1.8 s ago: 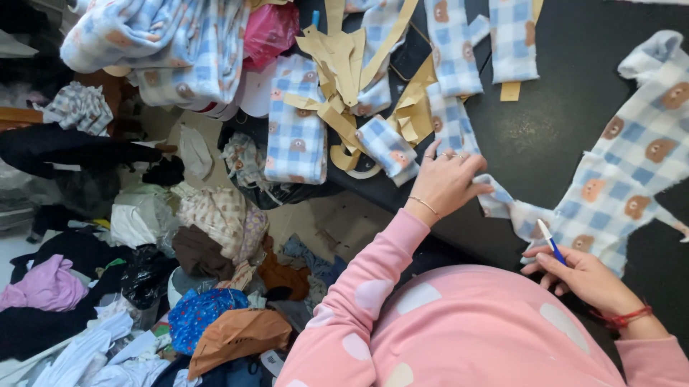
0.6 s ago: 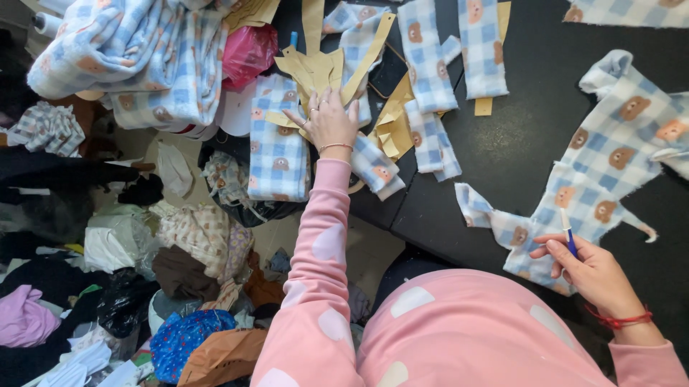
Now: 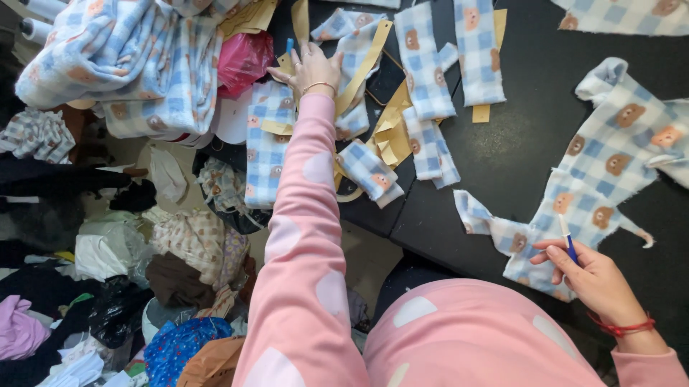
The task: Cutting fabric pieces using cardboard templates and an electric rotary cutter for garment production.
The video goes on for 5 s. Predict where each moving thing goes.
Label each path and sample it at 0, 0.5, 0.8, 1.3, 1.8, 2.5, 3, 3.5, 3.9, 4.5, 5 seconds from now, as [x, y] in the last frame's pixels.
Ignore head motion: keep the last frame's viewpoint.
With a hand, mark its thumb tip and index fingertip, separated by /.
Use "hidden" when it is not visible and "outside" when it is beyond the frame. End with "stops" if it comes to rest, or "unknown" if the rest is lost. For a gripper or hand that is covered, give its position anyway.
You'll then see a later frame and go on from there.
blue pen with white cap: [568, 241] [581, 198] [594, 191] [588, 204] [598, 208] [597, 208] [576, 255] [586, 263] [569, 279] [560, 278] [557, 301]
tapered cardboard template: [300, 22] [486, 91] [565, 184] [583, 192] [586, 200] [577, 201] [577, 244] [584, 243] stops
large blue checked bear-print fabric: [594, 183] [594, 183] [594, 183] [594, 183] [594, 183] [594, 183] [594, 183] [582, 197] [573, 195] [572, 192] [565, 208]
left hand: [340, 51]/[315, 41] [435, 128]/[439, 105] [513, 203]/[516, 177] [543, 237]/[540, 191] [519, 216]/[525, 193] [522, 219]/[534, 204] [514, 239]/[527, 234] [510, 252]/[503, 236] [507, 256]/[505, 239] [508, 257]/[503, 238] [499, 266]/[496, 249]
right hand: [552, 249]/[536, 248] [548, 209]/[536, 204] [554, 200]/[555, 193] [543, 213]/[549, 200] [556, 211]/[564, 205] [556, 213]/[558, 203] [549, 259]/[552, 258] [561, 268]/[577, 267] [547, 287]/[564, 288] [542, 284]/[549, 286] [535, 307]/[541, 307]

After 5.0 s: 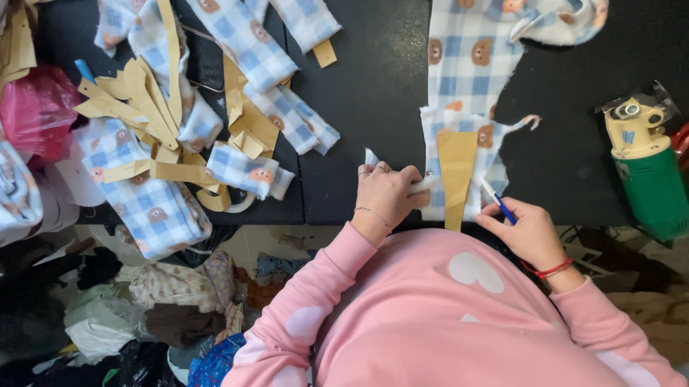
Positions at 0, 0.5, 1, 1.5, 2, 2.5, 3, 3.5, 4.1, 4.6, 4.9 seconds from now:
blue pen with white cap: [500, 203] [479, 131] [484, 86] [478, 93] [517, 104] [539, 105] [504, 157] [519, 111] [558, 86] [564, 149] [564, 149]
tapered cardboard template: [455, 175] [460, 176] [466, 150] [463, 154] [467, 176] [467, 176] [467, 176] [467, 176] [467, 176] [446, 151] [295, 38]
large blue checked bear-print fabric: [465, 108] [471, 107] [477, 93] [472, 99] stops
left hand: [427, 199]/[418, 182] [437, 124]/[435, 113] [439, 110]/[435, 95] [444, 181]/[458, 163] [456, 179]/[472, 133] [457, 161]/[472, 127] [462, 158]/[470, 129] [462, 163]/[467, 137] [463, 158]/[469, 136] [429, 117]/[419, 109] [284, 61]/[252, 38]
right hand: [480, 219]/[487, 216] [466, 158]/[479, 130] [474, 111]/[477, 108] [471, 112]/[471, 106] [489, 102]/[487, 99] [505, 102]/[505, 102] [490, 146]/[492, 133] [489, 108]/[492, 103] [518, 107]/[523, 109] [612, 192]/[681, 175] [619, 188]/[669, 171]

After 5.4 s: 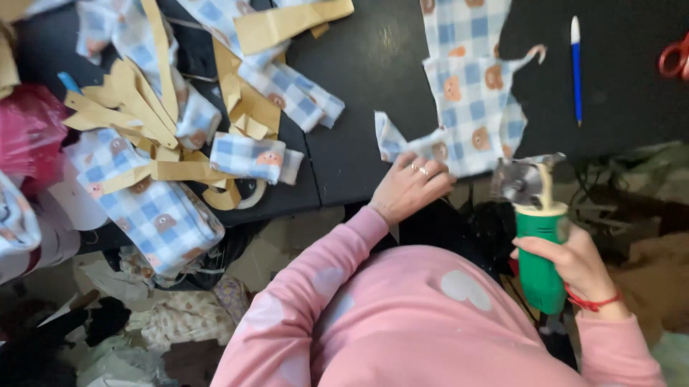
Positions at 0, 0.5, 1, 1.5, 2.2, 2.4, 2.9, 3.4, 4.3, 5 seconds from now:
large blue checked bear-print fabric: [468, 56] [476, 89] [474, 92] [473, 88] [472, 82] [471, 81] [471, 77] [471, 72] [467, 66] [460, 57]
green electric rotary cutter: [539, 226] [494, 240] [489, 229] [484, 220] [483, 206] [482, 202] [480, 190] [478, 177] [475, 159] [474, 165]
left hand: [443, 188]/[447, 180] [448, 175]/[445, 173] [449, 178]/[445, 174] [439, 179]/[448, 174] [441, 178]/[443, 173] [443, 178]/[442, 172] [442, 178]/[443, 172] [444, 179]/[442, 173] [440, 179]/[439, 171] [430, 130]/[430, 116]
right hand: [527, 240]/[524, 234] [480, 250]/[492, 236] [473, 239]/[489, 222] [467, 229]/[483, 213] [466, 213]/[482, 199] [464, 209]/[481, 193] [462, 197]/[478, 179] [458, 184]/[473, 170] [456, 167]/[470, 156] [454, 172]/[470, 161]

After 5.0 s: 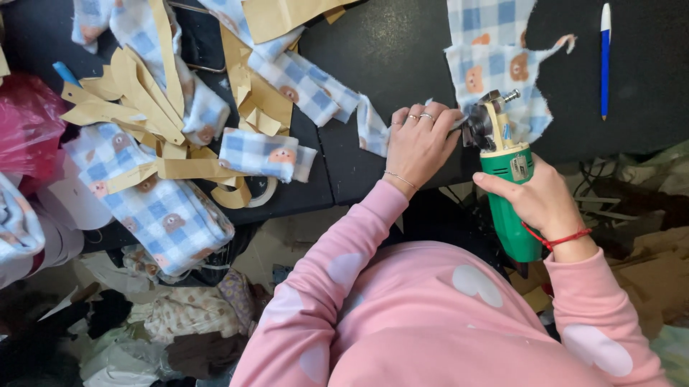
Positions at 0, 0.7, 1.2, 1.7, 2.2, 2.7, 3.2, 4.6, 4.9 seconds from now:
large blue checked bear-print fabric: [491, 52] [491, 49] [483, 56] stops
green electric rotary cutter: [507, 170] [507, 199] [538, 249] [571, 236] [565, 237] [546, 227] [544, 216] [542, 193] [543, 185]
small jagged checked fabric scrap: [377, 131] [396, 132] stops
left hand: [455, 130]/[456, 116] [475, 86]/[485, 80] [470, 111]/[486, 102] [485, 194]/[497, 181] [492, 192]/[512, 177] [500, 161]/[485, 96] [495, 168]/[479, 98] stops
right hand: [480, 176]/[496, 163] [495, 220]/[508, 190] [520, 264]/[535, 238] [546, 245]/[562, 231] [541, 246]/[557, 234] [527, 241]/[542, 223] [525, 232]/[538, 212] [518, 207]/[532, 193] [518, 200]/[534, 183]

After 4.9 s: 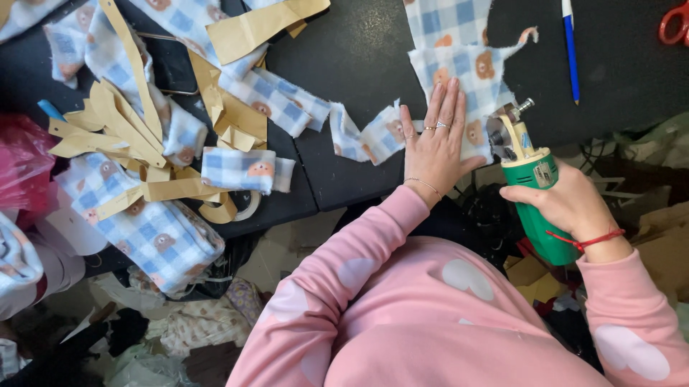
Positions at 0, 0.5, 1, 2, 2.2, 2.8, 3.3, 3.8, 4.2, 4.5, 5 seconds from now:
large blue checked bear-print fabric: [454, 53] [454, 53] [454, 53] [454, 53] [454, 53] [454, 53] [460, 50] [453, 50] [462, 59] [441, 74] [441, 74]
green electric rotary cutter: [531, 175] [529, 162] [527, 154] [525, 130] [523, 125] [523, 116] [528, 122] [543, 191] [599, 219] [584, 199] [575, 210]
left hand: [481, 164]/[459, 91] [481, 166]/[462, 92] [482, 167]/[462, 93] [481, 165]/[463, 92] [482, 166]/[464, 91] [483, 166]/[466, 91] [462, 90]/[465, 75] [437, 91]/[469, 65] [441, 97]/[476, 70] [522, 282]/[535, 188] [528, 283]/[512, 215]
right hand: [507, 192]/[522, 173] [504, 181]/[520, 162] [502, 171]/[517, 156] [499, 149]/[514, 140] [499, 145]/[516, 136] [498, 138]/[513, 128] [503, 142]/[518, 134] [529, 211]/[536, 187] [571, 236]/[574, 221] [560, 213]/[556, 181] outside

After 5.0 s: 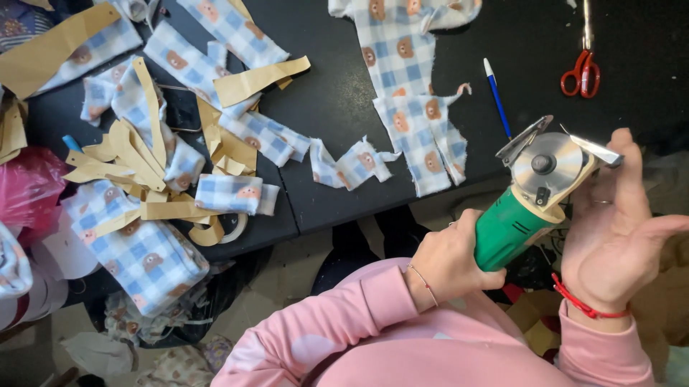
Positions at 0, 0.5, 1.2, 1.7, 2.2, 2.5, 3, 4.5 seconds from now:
green electric rotary cutter: [530, 204] [531, 207] [517, 201] [515, 199] [515, 196] [522, 195] [520, 220] [462, 143]
left hand: [502, 274]/[481, 216] [503, 279]/[479, 220] [494, 275]/[471, 217] [494, 271]/[469, 215] [495, 269]/[471, 213] [499, 271]/[476, 211] [439, 183]/[439, 159] [413, 162]/[412, 154]
right hand: [682, 225]/[624, 148] [664, 223]/[622, 150] [644, 215]/[608, 146] [651, 211]/[596, 156] [622, 208]/[597, 143] [487, 225]/[490, 186] [503, 234]/[507, 221] [446, 155]/[457, 149]

